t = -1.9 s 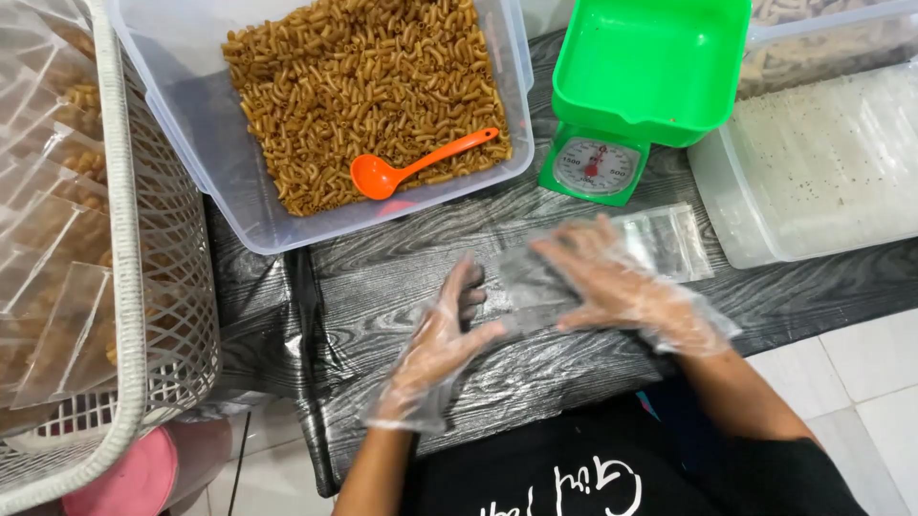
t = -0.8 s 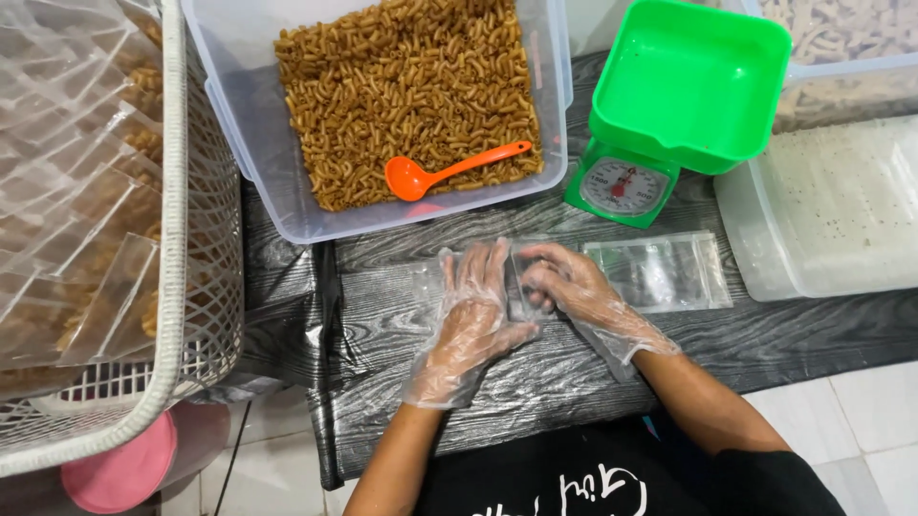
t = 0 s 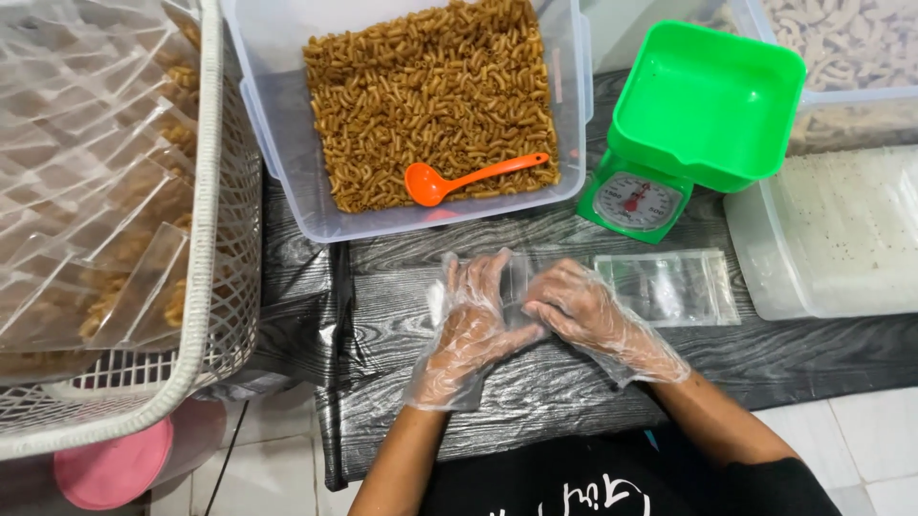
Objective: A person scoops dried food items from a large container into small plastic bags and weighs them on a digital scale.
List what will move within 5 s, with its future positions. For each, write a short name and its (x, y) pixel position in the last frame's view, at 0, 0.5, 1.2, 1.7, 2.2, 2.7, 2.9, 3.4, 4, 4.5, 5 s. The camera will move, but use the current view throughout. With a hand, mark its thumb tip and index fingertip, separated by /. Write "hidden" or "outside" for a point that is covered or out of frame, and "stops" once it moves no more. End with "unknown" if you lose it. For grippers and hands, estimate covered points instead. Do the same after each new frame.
orange plastic ladle: (456, 182) (456, 182) (451, 187) (450, 192) (445, 195) (416, 187) (406, 193) (451, 157) (432, 172) (473, 137) (440, 166)
small clear plastic bag: (480, 291) (435, 270) (396, 252) (401, 252) (403, 255) (403, 253) (404, 253) (402, 255) (404, 254) (402, 251) (398, 246)
left hand: (540, 331)/(508, 249) (477, 277)/(414, 226) (431, 243)/(352, 209) (425, 245)/(353, 209) (424, 246)/(355, 210) (426, 248)/(357, 213) (424, 247)/(356, 212) (424, 245)/(356, 210) (426, 245)/(359, 211) (433, 249)/(358, 207) (431, 243)/(360, 203)
right hand: (527, 304)/(528, 305) (480, 252)/(478, 251) (496, 178)/(500, 164) (492, 180)/(498, 172) (469, 215)/(463, 174) (441, 188)/(441, 165) (436, 184)/(432, 174) (495, 115)/(502, 111) (439, 159)/(433, 162) (484, 132)/(484, 128) (480, 190)/(482, 183)

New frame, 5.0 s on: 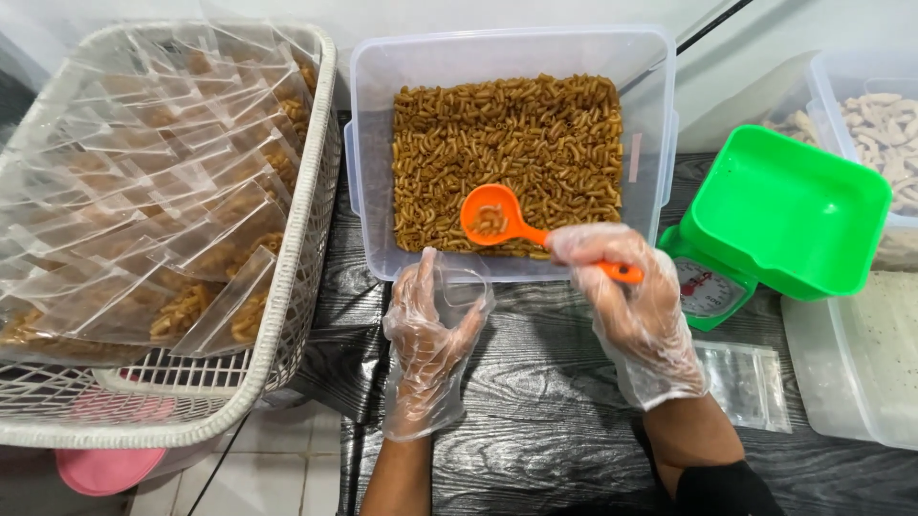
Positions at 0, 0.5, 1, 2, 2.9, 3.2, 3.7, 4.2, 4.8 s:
orange plastic ladle: (526, 232) (491, 247) (552, 241) (604, 221) (516, 253) (496, 256) (524, 229) (426, 212) (489, 203)
right hand: (564, 262)/(566, 255) (535, 335)/(512, 335) (581, 219)/(578, 222) (630, 181)/(628, 196) (554, 303)/(549, 291) (531, 349)/(518, 334) (563, 243)/(558, 230) (472, 162)/(463, 163) (523, 162)/(518, 160)

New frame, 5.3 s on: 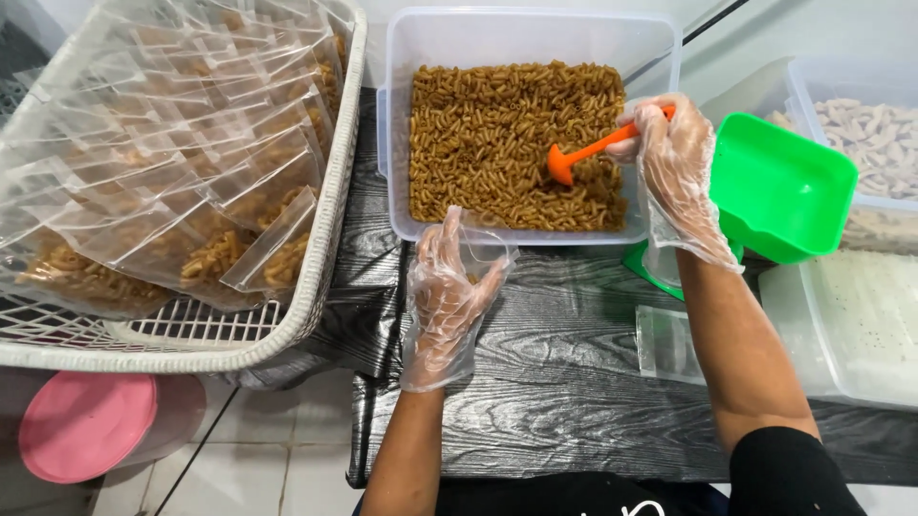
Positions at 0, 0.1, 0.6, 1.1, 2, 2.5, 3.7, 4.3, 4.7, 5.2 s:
orange plastic ladle: (590, 151) (591, 154) (573, 172) (540, 181) (540, 198) (560, 184) (586, 178) (584, 175) (550, 207) (544, 202)
right hand: (649, 117)/(631, 116) (650, 116)/(632, 119) (596, 157)/(594, 148) (551, 178)/(541, 168) (558, 226)/(559, 220) (577, 214)/(576, 207) (609, 157)/(602, 169) (599, 199)/(602, 193) (574, 255)/(571, 254) (579, 257)/(565, 264)

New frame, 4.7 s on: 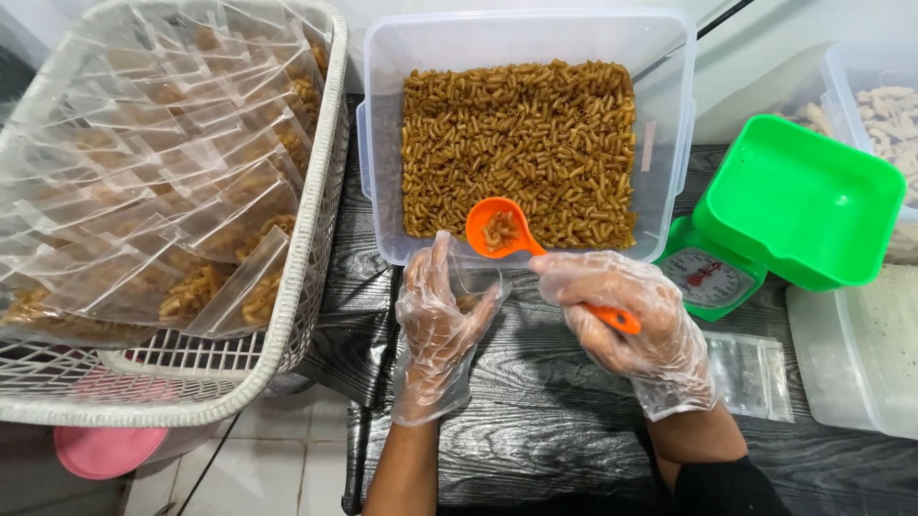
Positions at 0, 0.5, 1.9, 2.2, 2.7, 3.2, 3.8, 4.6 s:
orange plastic ladle: (529, 247) (522, 243) (554, 201) (576, 191) (588, 179) (583, 187) (545, 227) (545, 228)
right hand: (555, 302)/(553, 301) (560, 305)/(545, 314) (583, 181)/(570, 183) (611, 171)/(598, 175) (602, 178)/(598, 181) (598, 197)/(600, 197) (572, 249)/(575, 245) (576, 254)/(577, 250)

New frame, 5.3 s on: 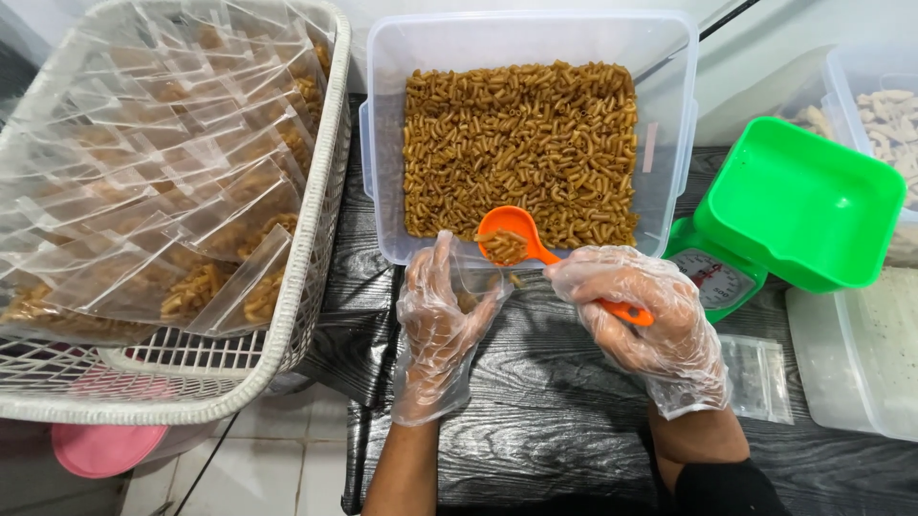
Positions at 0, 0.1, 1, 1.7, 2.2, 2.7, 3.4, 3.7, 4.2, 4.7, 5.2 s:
orange plastic ladle: (538, 252) (538, 252) (528, 243) (516, 220) (554, 220) (588, 216) (584, 213) (548, 246) (528, 255) (521, 254) (530, 255)
right hand: (571, 298)/(570, 299) (568, 299)/(567, 302) (571, 314)/(547, 319) (530, 224)/(520, 220) (587, 194)/(576, 200) (623, 201)/(612, 200) (592, 244)/(589, 236) (558, 308)/(552, 296) (530, 343)/(525, 333) (520, 372)/(510, 355) (540, 367)/(522, 346)

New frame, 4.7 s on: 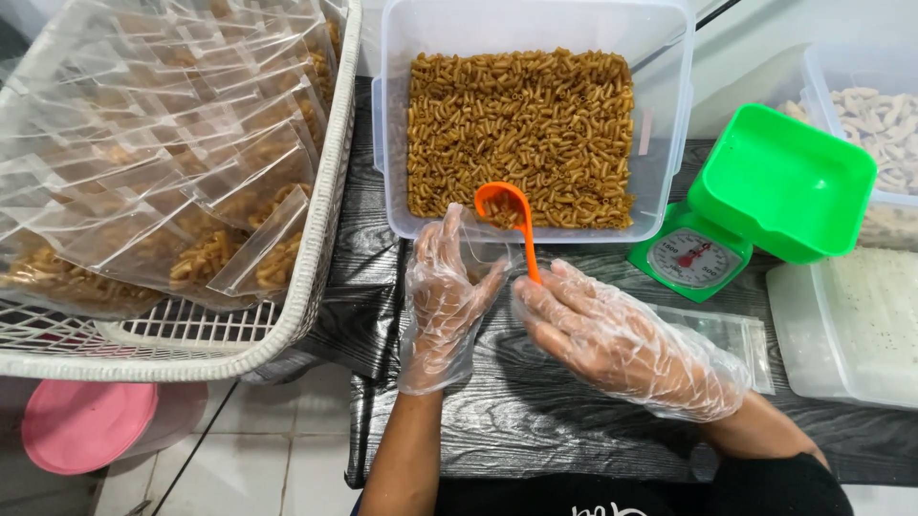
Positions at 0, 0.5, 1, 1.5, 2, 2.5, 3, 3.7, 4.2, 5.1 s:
orange plastic ladle: (525, 229) (534, 230) (565, 216) (556, 214) (556, 214) (556, 214) (556, 214) (553, 215) (574, 195) (593, 182)
right hand: (531, 331)/(521, 317) (550, 326)/(532, 308) (571, 243)/(565, 234) (665, 259)/(654, 248) (639, 329)/(638, 332) (606, 344)/(603, 332) (512, 242)/(493, 235) (572, 259)/(557, 235) (609, 188)/(601, 180) (603, 185)/(602, 173)

